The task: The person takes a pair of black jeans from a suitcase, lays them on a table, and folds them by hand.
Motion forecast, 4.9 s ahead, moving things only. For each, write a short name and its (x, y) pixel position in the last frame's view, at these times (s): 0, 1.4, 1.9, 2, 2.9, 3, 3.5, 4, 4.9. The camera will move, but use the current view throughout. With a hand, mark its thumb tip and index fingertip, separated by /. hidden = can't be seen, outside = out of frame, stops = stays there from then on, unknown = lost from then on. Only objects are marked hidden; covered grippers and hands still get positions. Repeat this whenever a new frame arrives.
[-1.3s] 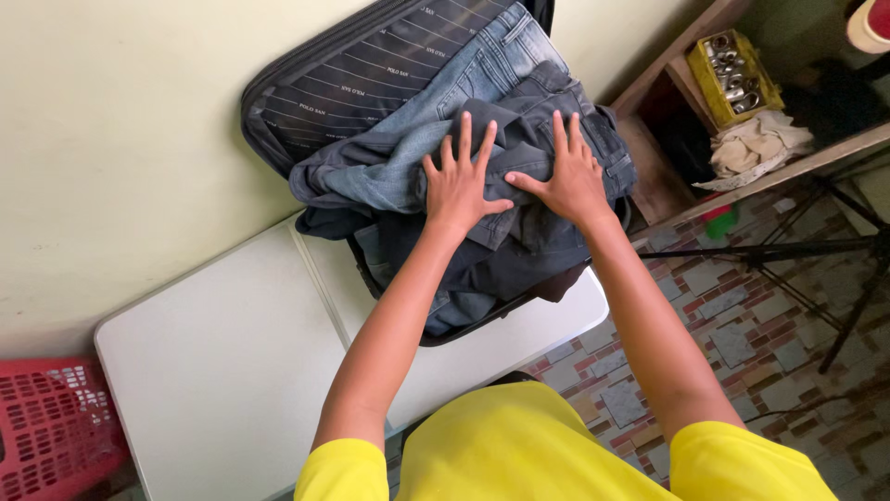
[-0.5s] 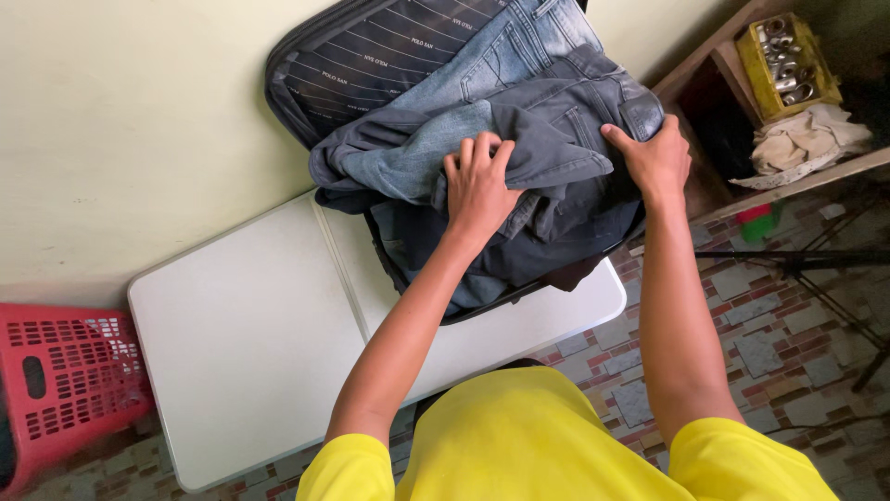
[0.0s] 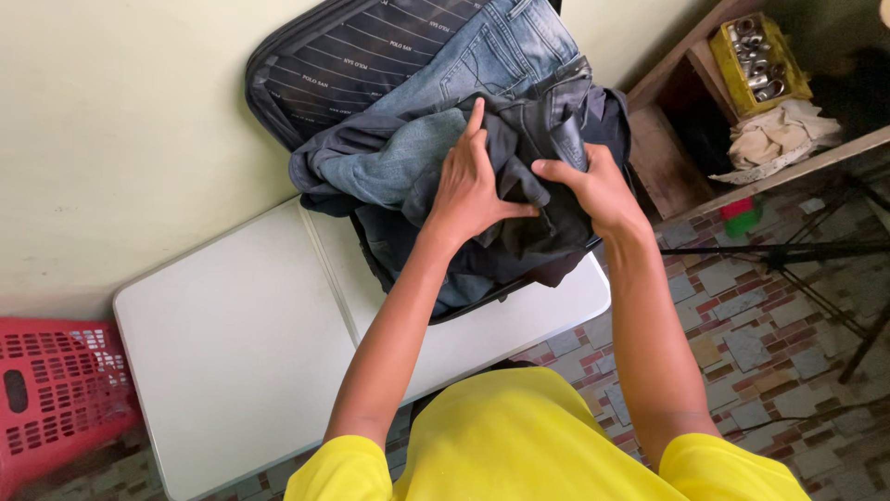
black jeans: (535, 237) (508, 253) (476, 258) (476, 258) (476, 258) (476, 258) (476, 258) (476, 258) (503, 239)
gray jeans: (515, 150) (457, 204) (439, 224) (433, 226) (446, 216) (445, 214) (420, 194) (425, 172) (564, 88)
left hand: (536, 212)/(485, 125) (355, 302)/(349, 294) (310, 303)/(308, 309) (300, 304)/(299, 313) (321, 293)/(311, 252) (366, 293)/(323, 239) (346, 243)/(320, 217) (271, 186)/(263, 153) (490, 248)/(459, 222)
right hand: (539, 166)/(539, 161) (387, 335)/(391, 309) (365, 296)/(389, 284) (362, 299)/(392, 286) (402, 227)/(418, 226) (398, 226)/(410, 225) (360, 235)/(370, 203) (353, 217)/(362, 195) (490, 198)/(496, 173)

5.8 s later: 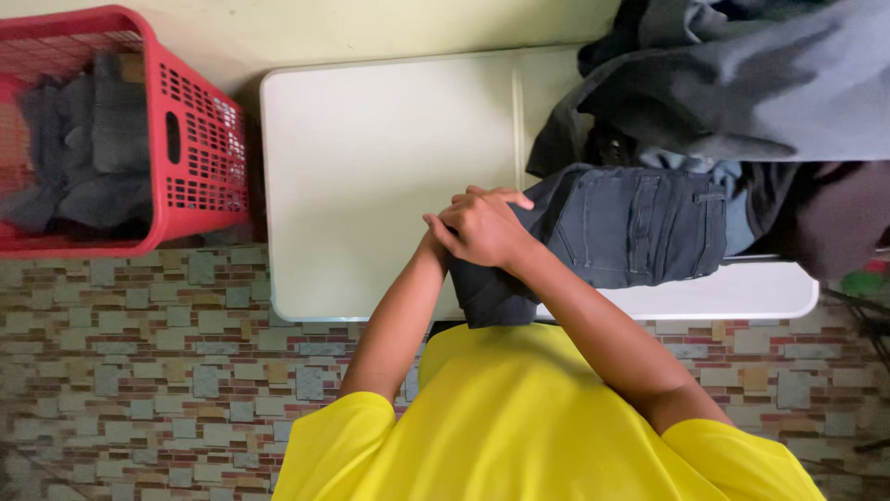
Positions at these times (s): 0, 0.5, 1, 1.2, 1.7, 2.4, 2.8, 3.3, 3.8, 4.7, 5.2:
black jeans: (584, 234) (463, 206) (425, 200) (396, 168) (437, 159) (416, 167) (437, 174) (487, 220) (502, 226) (436, 219) (451, 196)
left hand: (498, 203)/(515, 170) (440, 212)/(454, 195) (416, 179)/(417, 195) (377, 156)/(387, 146) (435, 226)/(422, 217) (393, 214)/(403, 223) (455, 231)/(462, 222) (429, 177)/(420, 165) (443, 213)/(420, 196) (396, 145)/(396, 133) (431, 191)/(425, 182)
right hand: (429, 219)/(451, 227) (467, 181)/(499, 167) (459, 168)/(461, 182) (480, 127)/(476, 141) (453, 282)/(464, 244) (537, 151)/(527, 169) (445, 191)/(468, 153) (526, 277)/(526, 261) (485, 247)/(482, 219) (403, 150)/(403, 132) (435, 193)/(438, 179)

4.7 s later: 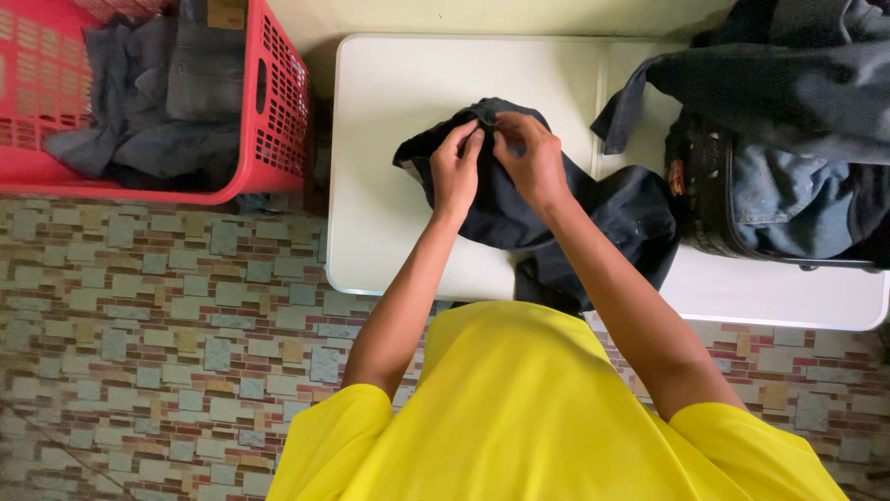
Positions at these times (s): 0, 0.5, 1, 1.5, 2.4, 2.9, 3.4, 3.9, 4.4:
left hand: (480, 134)/(478, 121) (500, 184)/(492, 175) (502, 204)/(510, 188) (502, 226)/(499, 201) (505, 207)/(499, 192) (502, 205)/(500, 194) (503, 206)/(497, 197) (497, 201)/(488, 194) (492, 199)/(487, 192)
right hand: (495, 137)/(498, 119) (507, 185)/(511, 172) (513, 213)/(516, 203) (510, 222)/(512, 221) (514, 203)/(513, 204) (514, 203)/(517, 205) (512, 200)/(517, 203) (502, 202)/(510, 193) (496, 202)/(505, 194)

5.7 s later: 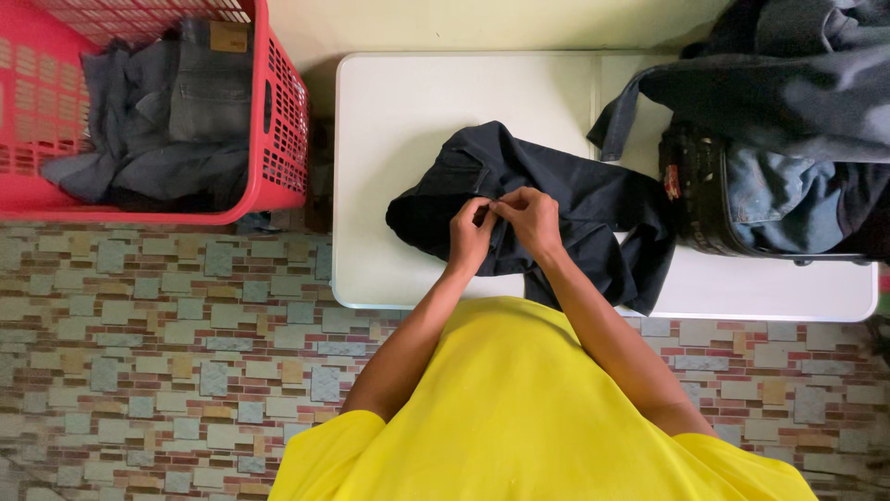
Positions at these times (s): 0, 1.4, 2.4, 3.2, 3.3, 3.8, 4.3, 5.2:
left hand: (495, 208)/(492, 202) (480, 170)/(474, 176) (494, 191)/(487, 180) (507, 193)/(505, 194) (507, 192)/(504, 196) (502, 199)/(498, 204) (498, 197)/(486, 206) (475, 178)/(479, 175)
right hand: (496, 204)/(504, 198) (474, 217)/(500, 184) (510, 199)/(505, 173) (535, 192)/(527, 187) (534, 195)/(526, 191) (524, 205)/(521, 200) (509, 220)/(511, 207) (490, 214)/(499, 202)

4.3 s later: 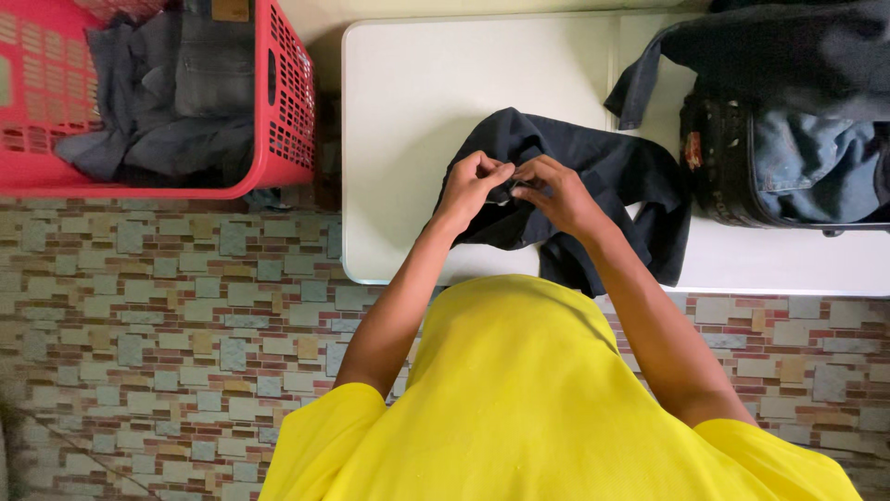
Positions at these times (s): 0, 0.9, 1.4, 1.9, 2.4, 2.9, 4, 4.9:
black jeans: (563, 188) (559, 185) (554, 184) (550, 181) (547, 180) (545, 184) (544, 180) (540, 188)
left hand: (509, 168)/(497, 178) (486, 147)/(490, 145) (474, 174)/(448, 163) (494, 173)/(484, 162) (468, 182)/(466, 178) (468, 191)/(456, 166) (461, 193)/(462, 190) (464, 214)/(460, 207)
right hand: (521, 192)/(524, 178) (501, 186)/(511, 173) (501, 175)/(502, 172) (501, 177)/(502, 171) (521, 163)/(525, 162) (512, 182)/(516, 174) (598, 186)/(612, 172) (538, 211)/(551, 201)

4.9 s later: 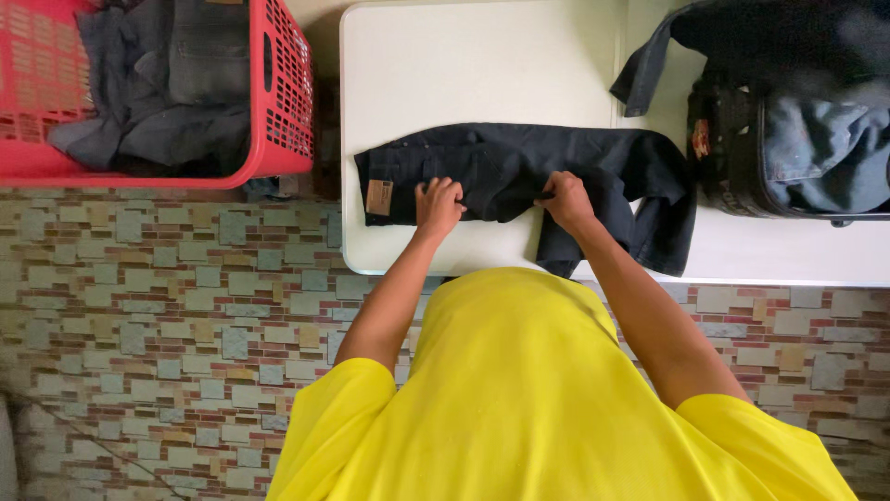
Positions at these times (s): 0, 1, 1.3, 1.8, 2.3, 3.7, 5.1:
black jeans: (540, 178) (536, 181) (533, 186) (535, 188) (535, 160) (514, 140) (506, 138)
left hand: (463, 206)/(457, 199) (459, 209)/(461, 226) (453, 228)/(454, 245) (460, 224)/(460, 218) (417, 175)/(420, 173) (468, 182)/(479, 190) (485, 182)/(490, 174)
right hand: (537, 202)/(551, 192) (505, 176)/(508, 167) (500, 212)/(487, 201) (480, 204)/(474, 204) (558, 84)/(562, 89) (505, 163)/(511, 156) (500, 191)/(492, 180)

